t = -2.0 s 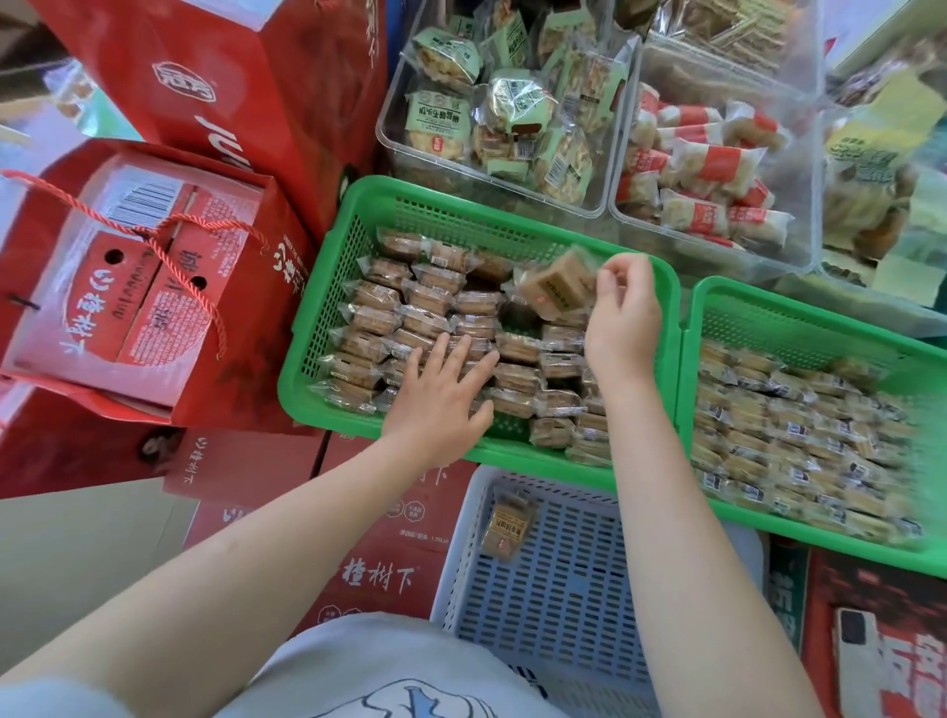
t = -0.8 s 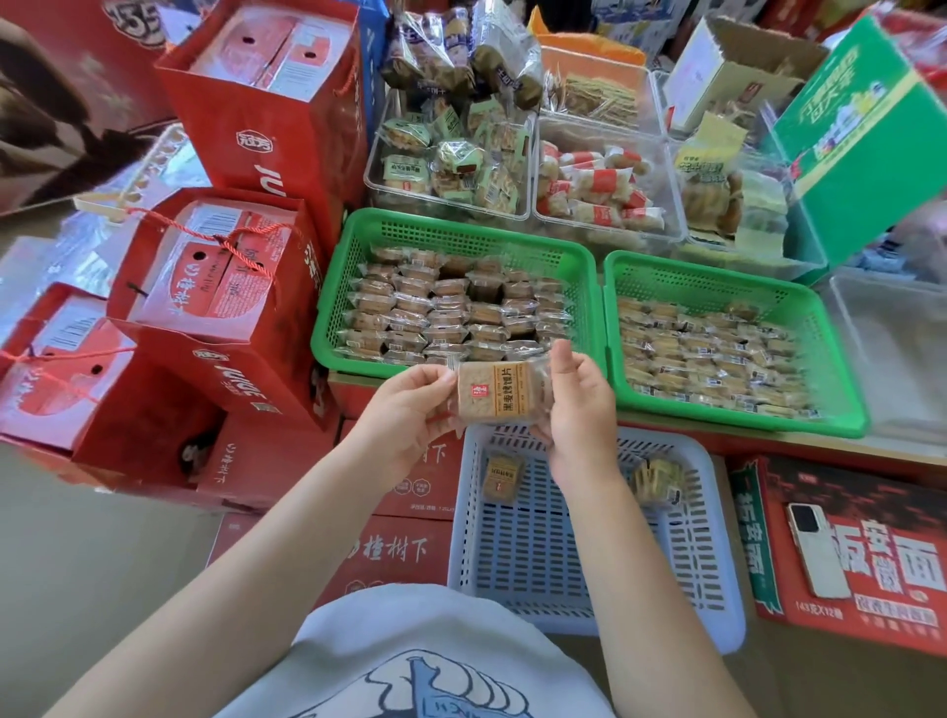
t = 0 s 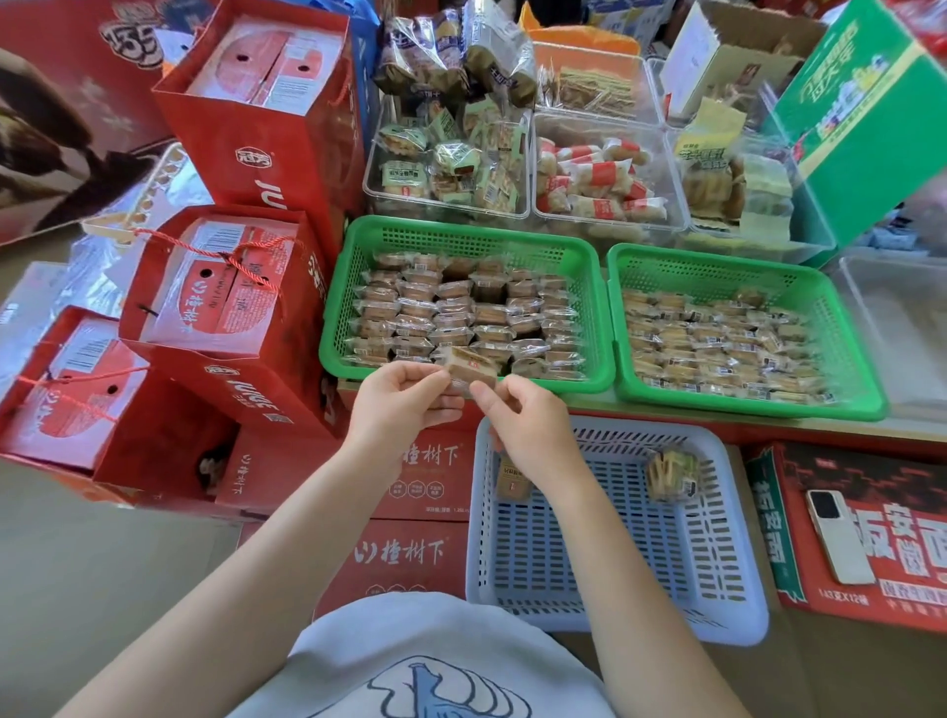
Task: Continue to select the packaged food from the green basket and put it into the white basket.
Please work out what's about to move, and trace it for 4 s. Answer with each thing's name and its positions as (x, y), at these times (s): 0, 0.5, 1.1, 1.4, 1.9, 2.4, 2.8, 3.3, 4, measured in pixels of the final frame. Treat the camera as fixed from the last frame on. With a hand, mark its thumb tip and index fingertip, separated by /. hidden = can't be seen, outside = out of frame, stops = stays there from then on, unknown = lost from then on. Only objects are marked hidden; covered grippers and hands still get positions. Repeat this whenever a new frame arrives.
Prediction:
brown wrapped cracker packet: (471, 367) (475, 371) (496, 334) (493, 309) (496, 283) (482, 300) stops
left hand: (446, 372)/(444, 374) (466, 351)/(458, 345) (499, 328)/(499, 308) (495, 316)/(491, 291) (476, 348)/(470, 316) (495, 365)/(487, 346) stops
right hand: (471, 379)/(491, 420) (493, 353)/(506, 394) (521, 308)/(519, 320) (495, 304)/(503, 290) (507, 284)/(505, 266) (489, 284)/(497, 286) (499, 281)/(491, 266) (492, 287)/(491, 266) (498, 282)/(497, 267)

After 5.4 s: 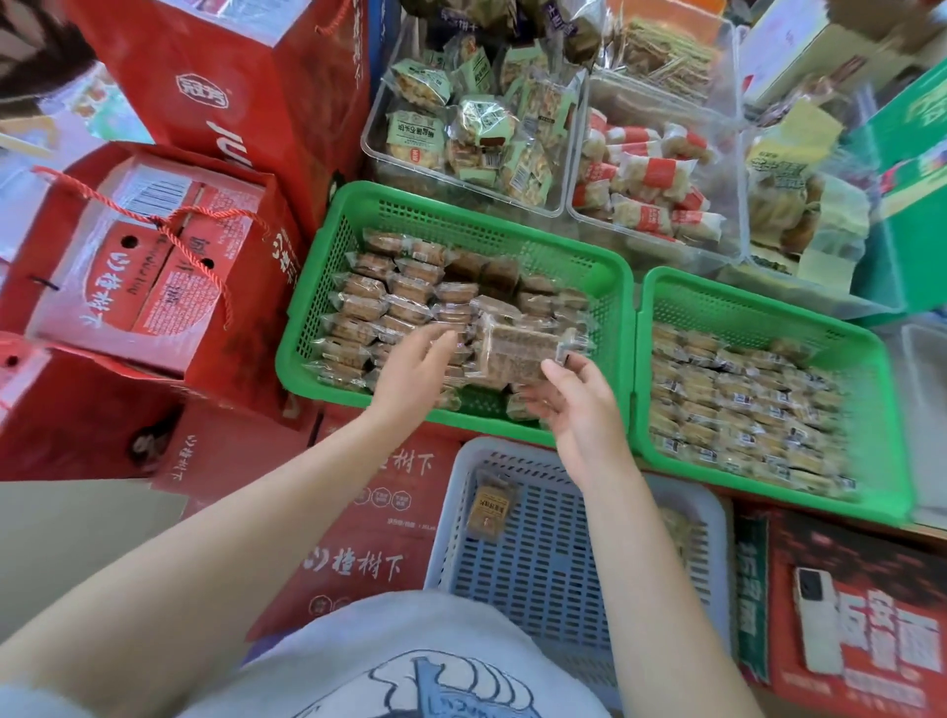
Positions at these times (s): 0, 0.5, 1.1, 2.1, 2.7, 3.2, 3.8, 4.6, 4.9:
brown wrapped cracker packet: (518, 355) (484, 434) (466, 499) (486, 507) (464, 490) (470, 380) (509, 278) (501, 292) (501, 292)
left hand: (452, 333)/(451, 324) (436, 408)/(443, 401) (397, 461)/(409, 444) (436, 533)/(417, 523) (423, 468)/(422, 488) (428, 342)/(430, 376) (462, 319)/(457, 273) (495, 320)/(497, 277) (496, 320)/(497, 286)
right hand: (541, 365)/(551, 360) (541, 413)/(533, 431) (523, 460)/(511, 449) (544, 476)/(545, 476) (504, 483)/(518, 489) (508, 379)/(514, 369) (517, 268)/(522, 267) (523, 263)/(525, 251) (519, 281)/(518, 264)

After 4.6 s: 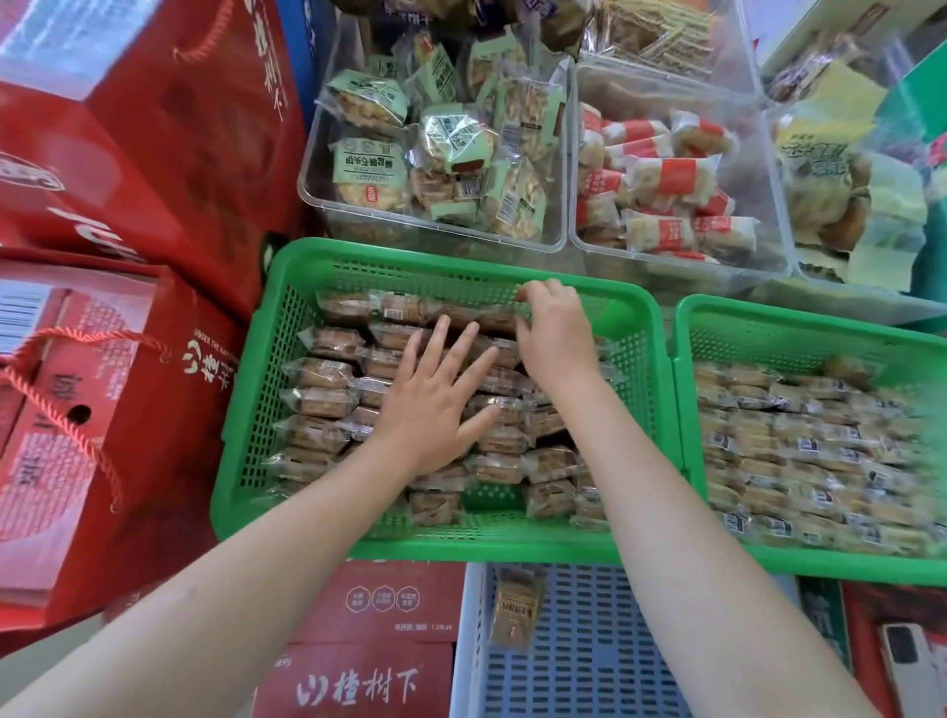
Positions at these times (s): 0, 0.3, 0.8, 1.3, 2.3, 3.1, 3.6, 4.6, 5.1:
brown wrapped cracker packet: (500, 318) (496, 327) (502, 313) (524, 397) outside outside outside (511, 558) (518, 325)
left hand: (498, 399)/(493, 339) (499, 396)/(494, 346) (499, 396)/(493, 347) (490, 390)/(495, 381) outside outside outside (432, 506)/(437, 472) (456, 487)/(438, 411)
right hand: (523, 316)/(524, 299) (520, 335)/(517, 313) (520, 316)/(520, 295) (557, 395)/(563, 371) (616, 689)/(585, 709) outside outside (533, 533)/(551, 513) (530, 331)/(546, 317)

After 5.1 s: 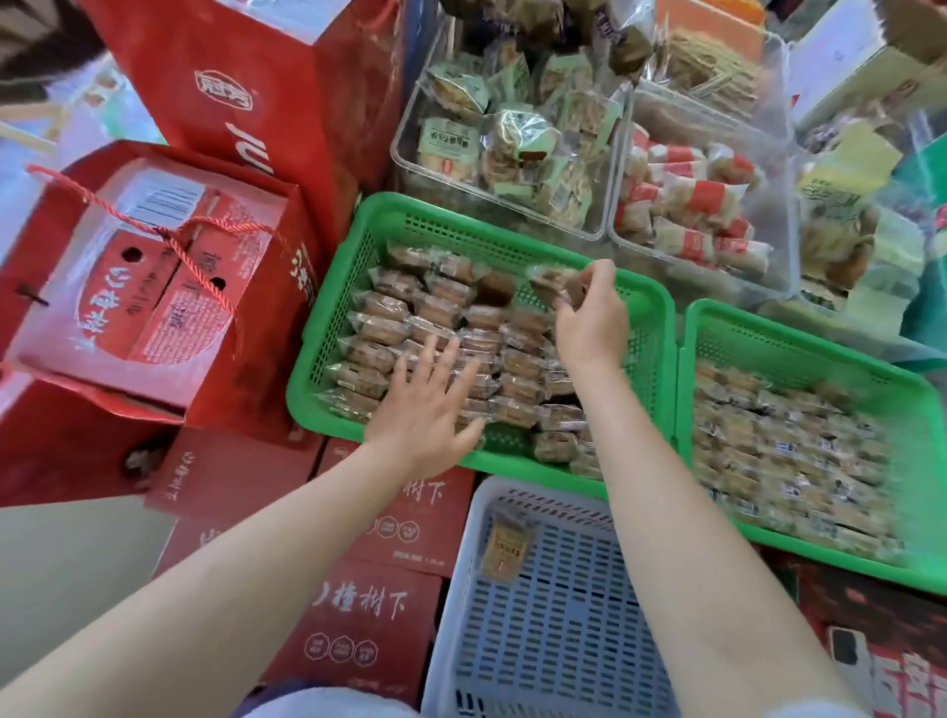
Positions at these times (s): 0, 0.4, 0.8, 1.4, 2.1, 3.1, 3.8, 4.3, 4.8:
brown wrapped cracker packet: (558, 286) (538, 285) (526, 296) (532, 300) hidden hidden hidden hidden hidden
brown wrapped cracker packet: hidden hidden hidden hidden (471, 410) (499, 524) (521, 571) (518, 602) (491, 551)
left hand: (483, 413)/(477, 350) (481, 413)/(474, 361) (479, 414)/(474, 364) (450, 410)/(463, 364) (430, 448)/(428, 418) (468, 496)/(484, 479) (456, 529)/(469, 528) (440, 540)/(450, 560) (444, 494)/(453, 515)
right hand: (565, 297)/(581, 285) (576, 295)/(554, 266) (554, 310)/(540, 297) (481, 431)/(493, 446) (489, 403)/(497, 417) (567, 506)/(541, 507) (620, 586)/(611, 580) (611, 588)/(557, 562) (563, 528)/(531, 530)

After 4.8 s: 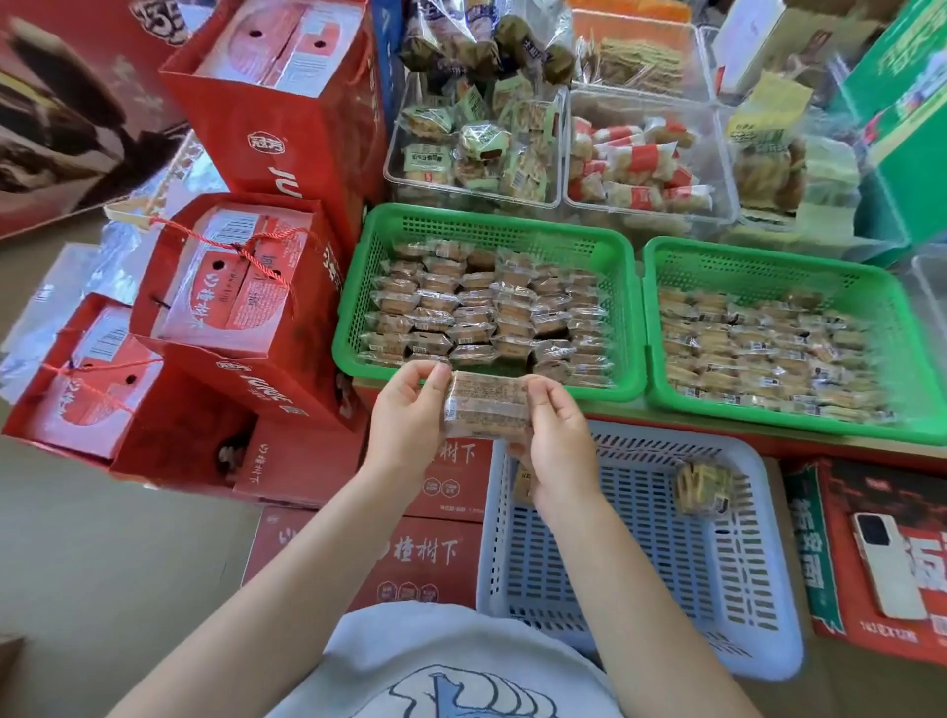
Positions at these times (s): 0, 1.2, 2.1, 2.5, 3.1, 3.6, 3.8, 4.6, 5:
brown wrapped cracker packet: (487, 406) (466, 348) (467, 347) hidden hidden hidden hidden hidden hidden
brown wrapped cracker packet: hidden hidden (469, 364) (472, 332) (499, 396) (494, 430) (507, 445) (520, 454) (510, 429)
left hand: (444, 366)/(453, 379) (468, 380)/(460, 353) (468, 383)/(464, 371) (468, 380)/(463, 369) (483, 365)/(503, 372) (453, 395)/(468, 401) (460, 419)/(472, 418) (485, 427)/(484, 437) (499, 431)/(476, 434)
right hand: (535, 380)/(511, 383) (475, 357)/(482, 357) (498, 340)/(490, 333) (498, 314)/(492, 318) (543, 357)/(515, 386) (551, 397)/(521, 431) (561, 409)/(523, 436) (589, 428)/(572, 452) (514, 439)/(533, 473)

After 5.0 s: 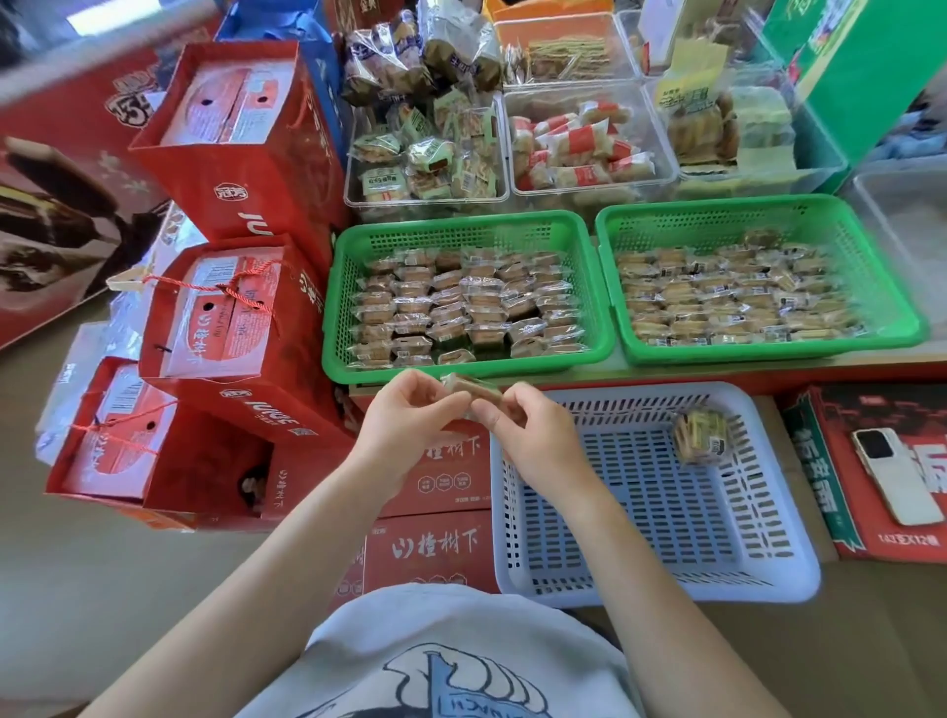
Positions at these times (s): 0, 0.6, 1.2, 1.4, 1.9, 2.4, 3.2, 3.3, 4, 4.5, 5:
brown wrapped cracker packet: (473, 391) (478, 368) (457, 305) (452, 327) (457, 318) (452, 337) (450, 338) (450, 338) (450, 338) hidden hidden
brown wrapped cracker packet: hidden hidden hidden hidden hidden (442, 320) (442, 320) (442, 320) (439, 303) (466, 289) (451, 341)
left hand: (466, 396)/(446, 402) (460, 365)/(462, 361) (428, 356)/(425, 341) (427, 351)/(424, 335) (426, 352)/(422, 337) (423, 353)/(421, 339) (442, 349)/(442, 333) (443, 349)/(444, 333) (443, 350)/(442, 340) (422, 301)/(436, 305) (415, 345)/(436, 324)
right hand: (478, 398)/(503, 427) (509, 343)/(501, 387) (474, 318)/(481, 301) (470, 338)/(463, 323) (474, 328)/(471, 309) (469, 342)/(456, 327) (464, 325)/(478, 337) (462, 309)/(465, 310) (461, 294)/(459, 296) (508, 290)/(502, 289) (487, 312)/(468, 341)

